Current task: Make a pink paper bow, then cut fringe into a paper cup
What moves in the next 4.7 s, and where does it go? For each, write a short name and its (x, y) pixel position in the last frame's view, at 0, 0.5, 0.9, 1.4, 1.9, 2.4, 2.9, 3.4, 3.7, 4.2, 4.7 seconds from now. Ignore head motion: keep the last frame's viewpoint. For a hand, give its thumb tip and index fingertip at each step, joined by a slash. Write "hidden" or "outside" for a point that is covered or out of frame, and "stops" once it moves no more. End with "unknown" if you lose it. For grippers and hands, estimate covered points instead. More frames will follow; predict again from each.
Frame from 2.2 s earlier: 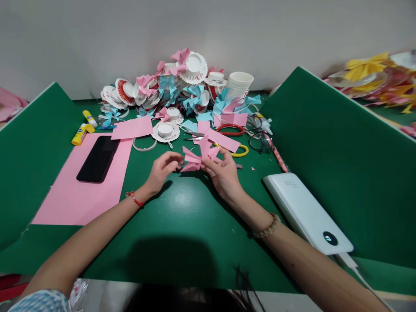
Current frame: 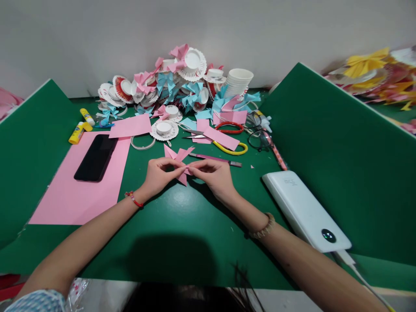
left hand: (186, 169)/(185, 168) (188, 169)/(185, 169) (185, 167)/(180, 168) (184, 168)/(180, 169) (183, 167)/(177, 170) (185, 166)/(170, 159) (183, 165)/(168, 160) (184, 168)/(165, 163) (187, 169)/(170, 160) (183, 165)/(169, 159) (185, 170)/(172, 164)
right hand: (187, 169)/(189, 169) (188, 169)/(191, 170) (187, 168)/(189, 167) (189, 168)/(191, 168) (188, 167)/(203, 164) (192, 164)/(206, 160) (192, 164)/(206, 161) (187, 170)/(197, 157) (187, 170)/(196, 160) (187, 169)/(196, 160) (187, 170)/(194, 164)

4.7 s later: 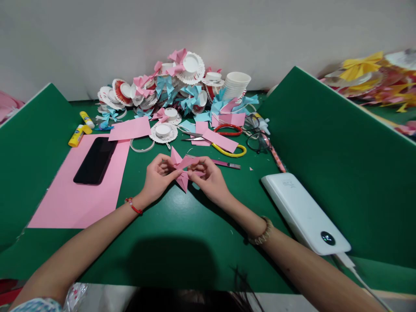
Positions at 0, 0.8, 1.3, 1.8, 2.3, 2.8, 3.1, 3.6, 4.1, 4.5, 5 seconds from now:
left hand: (184, 172)/(172, 167) (182, 169)/(173, 171) (185, 172)/(179, 172) (185, 172)/(174, 172) (184, 172)/(171, 162) (185, 177)/(174, 168) (182, 173)/(168, 167) (181, 171)/(167, 159) (180, 169)/(164, 160) (183, 169)/(168, 148) (185, 172)/(186, 172)
right hand: (186, 172)/(193, 166) (187, 172)/(185, 172) (186, 173)/(187, 174) (185, 173)/(192, 172) (188, 172)/(194, 167) (186, 178)/(191, 171) (189, 174)/(197, 166) (186, 171)/(189, 167) (193, 170)/(197, 170) (184, 172)/(189, 175) (188, 169)/(188, 169)

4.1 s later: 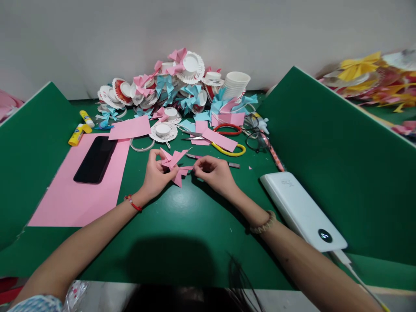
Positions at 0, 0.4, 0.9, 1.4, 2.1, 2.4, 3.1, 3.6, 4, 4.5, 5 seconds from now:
pink paper bow: (176, 166) (181, 166) (183, 173) (182, 168) (179, 165) (179, 163) (180, 162) (178, 162) (180, 162) stops
left hand: (180, 168)/(164, 159) (183, 168)/(168, 147) (185, 171)/(185, 171) (184, 164)/(182, 169) (182, 164)/(184, 164) (180, 164)/(182, 162) (182, 163)/(182, 166) (178, 161)/(178, 167) (180, 162)/(177, 172) (181, 163)/(180, 170) (183, 166)/(184, 172)
right hand: (193, 169)/(196, 169) (184, 171)/(189, 174) (188, 167)/(188, 168) (187, 173)/(180, 179) (180, 177)/(182, 179) (181, 176)/(182, 179) (180, 177)/(182, 180) (189, 169)/(183, 170) (181, 175)/(181, 176) (182, 171)/(186, 175) (185, 169)/(188, 173)

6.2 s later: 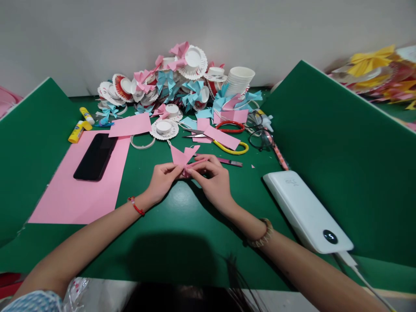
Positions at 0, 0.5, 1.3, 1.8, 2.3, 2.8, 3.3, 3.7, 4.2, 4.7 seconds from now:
pink paper bow: (185, 161) (184, 162) (184, 163) (177, 154) (176, 158) (174, 160) (176, 163) (176, 163) (181, 165) (182, 168)
left hand: (187, 166)/(187, 171) (184, 167)/(183, 173) (182, 162)/(179, 159) (174, 154)/(172, 151) (175, 157)/(172, 153) (179, 158)/(178, 153) (182, 162)/(180, 164) (183, 162)/(180, 160) (187, 167)/(185, 162) (189, 169)/(187, 168)
right hand: (187, 169)/(188, 172) (197, 161)/(196, 166) (193, 162)/(202, 161) (190, 170)/(184, 160) (192, 170)/(182, 172) (191, 172)/(181, 175) (181, 174)/(180, 177) (183, 170)/(186, 176) (186, 171)/(192, 179) (189, 172)/(194, 180)

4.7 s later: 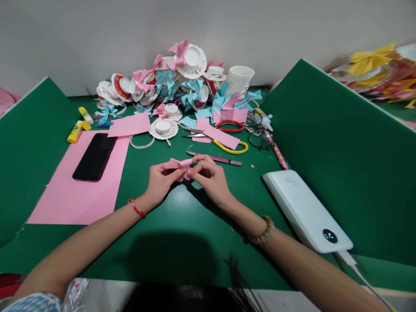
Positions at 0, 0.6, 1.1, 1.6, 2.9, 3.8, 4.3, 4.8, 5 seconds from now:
pink paper bow: (181, 168) (179, 166) (178, 162) (178, 163) (170, 168) stops
thin white tape roll: (141, 139) (141, 139) (141, 139) (141, 139) (141, 139) (173, 160) (170, 154) (176, 157) (175, 155)
left hand: (188, 169)/(186, 167) (186, 166)/(185, 158) (186, 165)/(186, 165) (186, 165)/(185, 166) (177, 161)/(168, 152) (185, 173)/(186, 171) (181, 168)/(183, 165) (179, 167)/(181, 166) (179, 167)/(179, 166)
right hand: (188, 172)/(193, 179) (187, 167)/(188, 174) (188, 167)/(188, 173) (186, 167)/(188, 174) (192, 164)/(193, 169) (188, 168)/(185, 155) (192, 165)/(190, 171) (191, 172)/(185, 175) (191, 167)/(184, 170)

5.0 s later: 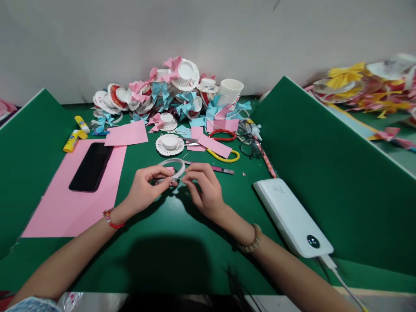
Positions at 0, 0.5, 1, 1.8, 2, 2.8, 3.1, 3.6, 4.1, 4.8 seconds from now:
pink paper bow: (165, 177) (165, 177) (165, 177) (165, 177) (165, 177) (165, 177) (164, 172) (163, 168) (167, 173) (168, 173)
thin white tape roll: (171, 169) (169, 164) (130, 149) stops
short strip of white tape: (180, 180) (193, 182) (186, 172) (187, 175) (184, 174) hidden hidden hidden hidden (181, 167)
left hand: (175, 178)/(175, 177) (160, 168)/(162, 166) (121, 155)/(111, 146) (162, 192)/(162, 186) (163, 187)/(163, 183) (168, 187)/(165, 182) (164, 181)/(163, 183) (156, 172)/(159, 173) (168, 177)/(166, 170) (172, 169)/(169, 176)
right hand: (187, 179)/(180, 182) (213, 181)/(203, 183) (189, 176)/(187, 162) (191, 182)/(192, 167) (188, 181)/(188, 166) (184, 169)/(187, 157) (181, 166)/(186, 153) (175, 174)/(185, 153) (173, 175)/(182, 155) (186, 164)/(186, 168)

